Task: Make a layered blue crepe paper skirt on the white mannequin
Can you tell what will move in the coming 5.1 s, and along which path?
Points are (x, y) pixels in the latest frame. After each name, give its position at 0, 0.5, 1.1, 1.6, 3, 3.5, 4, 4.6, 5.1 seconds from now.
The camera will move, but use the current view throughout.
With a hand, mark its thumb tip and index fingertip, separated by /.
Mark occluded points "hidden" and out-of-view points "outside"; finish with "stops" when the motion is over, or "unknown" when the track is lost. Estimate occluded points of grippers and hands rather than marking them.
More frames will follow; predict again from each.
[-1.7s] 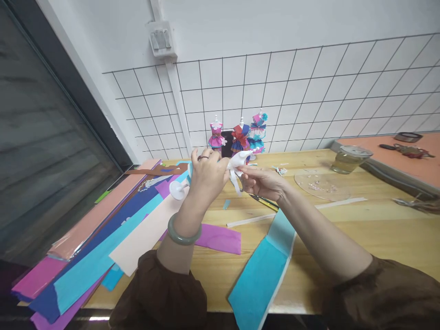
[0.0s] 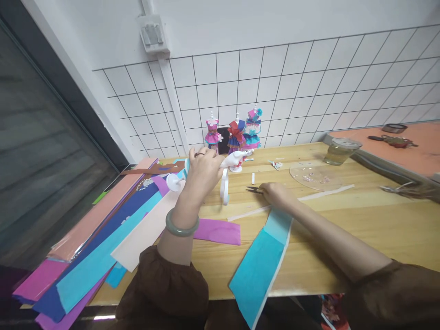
white mannequin with blue skirt: (217, 167) (223, 170) (226, 176) (227, 176) (230, 180) (231, 182) (231, 182) (227, 178) (223, 169)
roll of white tape: (225, 191) (229, 191) (235, 195) (236, 198) (241, 203) (241, 204) (241, 204) (242, 204) (255, 201)
yellow and black thread snips: (256, 190) (260, 178) (248, 185) (244, 188) (254, 185) (254, 184) (254, 183) (253, 182) (278, 166)
left hand: (220, 166)/(225, 164) (227, 171)/(229, 167) (234, 175)/(231, 170) (232, 176)/(231, 172) (240, 186)/(234, 179) (242, 188)/(236, 181) (243, 188)/(236, 181) (238, 184)/(230, 178) (236, 163)/(226, 160)
right hand: (262, 192)/(262, 195) (243, 184)/(244, 183) (237, 188)/(239, 194) (237, 193)/(240, 197) (256, 185)/(259, 192) (252, 184)/(261, 190) (252, 184)/(260, 189) (253, 185)/(259, 188) (275, 167)/(280, 171)

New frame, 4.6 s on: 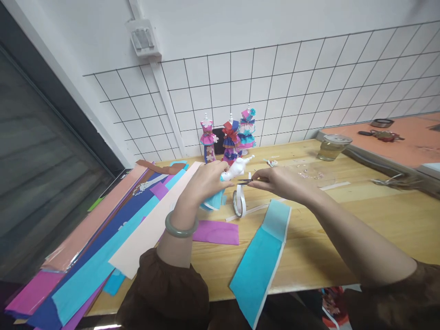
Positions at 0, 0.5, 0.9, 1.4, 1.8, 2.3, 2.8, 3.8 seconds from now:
white mannequin with blue skirt: (223, 179) (219, 170) (214, 161) (215, 160) (218, 161) (220, 161) (227, 163) (241, 171)
roll of white tape: (239, 204) (251, 200) (251, 200) (253, 201) (261, 185) stops
yellow and black thread snips: (247, 182) (272, 164) (273, 178) (278, 177) stops
left hand: (234, 183)/(226, 178) (231, 163)/(222, 160) (221, 150)/(214, 146) (221, 149)/(214, 145) (225, 151)/(219, 147) (226, 153)/(221, 148) (232, 156)/(228, 153) (248, 171)/(235, 159)
right hand: (249, 184)/(255, 187) (270, 165)/(276, 168) (276, 180)/(276, 178) (261, 200)/(259, 192) (270, 186)/(267, 176) (271, 183)/(275, 186) (276, 206)/(272, 204) (267, 200)/(266, 198)

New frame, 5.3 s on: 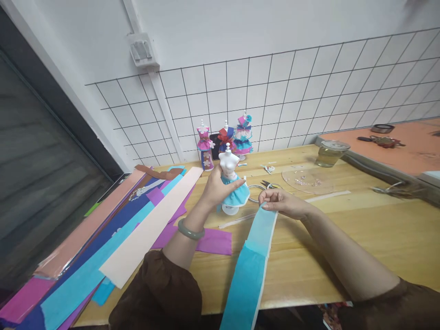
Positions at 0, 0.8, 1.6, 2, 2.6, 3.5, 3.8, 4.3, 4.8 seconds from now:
blue crepe paper strip with white edge: (251, 266) (252, 257) (251, 223) (263, 222) (247, 224) (254, 219) (255, 214) (259, 206) (262, 186)
left hand: (243, 181)/(232, 166) (231, 179)/(219, 154) (254, 216)/(248, 209) (252, 215)/(251, 218) (251, 212)/(255, 215) (250, 213)/(254, 212) (247, 205)/(246, 205) (241, 200)/(243, 190) (232, 181)/(221, 171)
right hand: (262, 208)/(262, 206) (267, 202)/(266, 200) (282, 186)/(280, 183) (288, 177)/(285, 178) (253, 212)/(245, 201) (260, 208)/(258, 209) (258, 208)/(254, 206) (250, 203)/(242, 195) (251, 173)/(254, 176)

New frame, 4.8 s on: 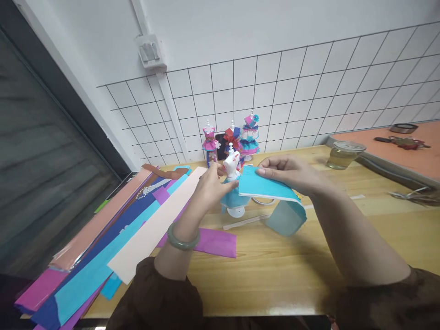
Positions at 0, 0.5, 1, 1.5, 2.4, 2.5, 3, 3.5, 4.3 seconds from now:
blue crepe paper strip with white edge: (274, 192) (292, 200) (269, 198) (269, 195) (263, 193) stops
left hand: (238, 182)/(226, 172) (241, 182)/(234, 168) (241, 183)/(237, 168) (241, 181)/(238, 161) (245, 179)/(243, 166) stops
right hand: (258, 175)/(261, 178) (280, 177)/(279, 177) (252, 182)/(255, 185) (250, 178)/(254, 182) (247, 175)/(252, 178) (246, 175)/(252, 178) (247, 175)/(251, 178) (248, 178)/(249, 180) (247, 179)/(245, 181)

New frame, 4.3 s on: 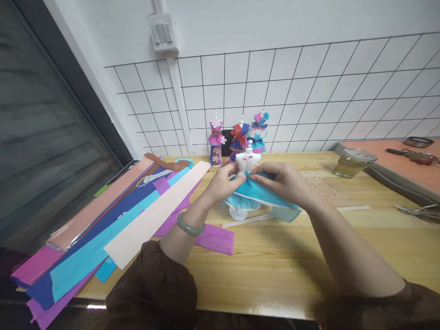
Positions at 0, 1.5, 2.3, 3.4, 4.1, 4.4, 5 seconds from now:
white mannequin with blue skirt: (245, 178) (245, 179) (234, 179) (243, 183) stops
blue crepe paper strip with white edge: (266, 194) (262, 190) (241, 178) (256, 192) stops
left hand: (248, 177)/(249, 166) (251, 175)/(251, 168) (239, 166)/(237, 162) (247, 179)/(246, 170) (249, 180)/(249, 168) stops
right hand: (253, 178)/(250, 179) (252, 175)/(254, 179) (245, 185)/(239, 188) (251, 180)/(254, 183) (256, 183)/(254, 186) (253, 183)/(250, 185) (250, 180)/(253, 182)

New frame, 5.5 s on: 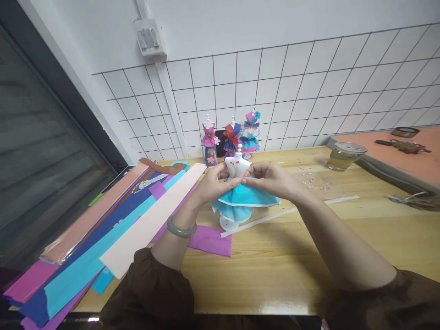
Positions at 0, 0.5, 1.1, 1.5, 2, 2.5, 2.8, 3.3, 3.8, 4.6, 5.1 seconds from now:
white mannequin with blue skirt: (236, 185) (233, 186) (232, 187) (233, 186) (235, 186) (234, 186) (228, 183) (223, 183) (220, 179) (228, 187) (229, 189)
blue crepe paper strip with white edge: (250, 196) (248, 197) (250, 200) (249, 198) (248, 196) (246, 196) (240, 186) (228, 180) (225, 176) (231, 195) (235, 199)
left hand: (244, 180)/(243, 167) (237, 183)/(237, 168) (237, 184)/(240, 169) (238, 185)/(240, 171) (237, 183)/(239, 176) (241, 184)/(242, 173) (235, 175)/(234, 167) (230, 169)/(228, 165) (223, 164)/(220, 161) (233, 182)/(235, 167) (232, 187)/(235, 175)
right hand: (241, 183)/(246, 183) (244, 184)/(248, 187) (245, 188)/(241, 190) (242, 184)/(243, 187) (241, 183)/(244, 186) (240, 182)/(244, 185) (242, 180)/(241, 172) (237, 185)/(227, 183) (233, 191)/(226, 191) (238, 184)/(238, 181) (236, 188)/(236, 186)

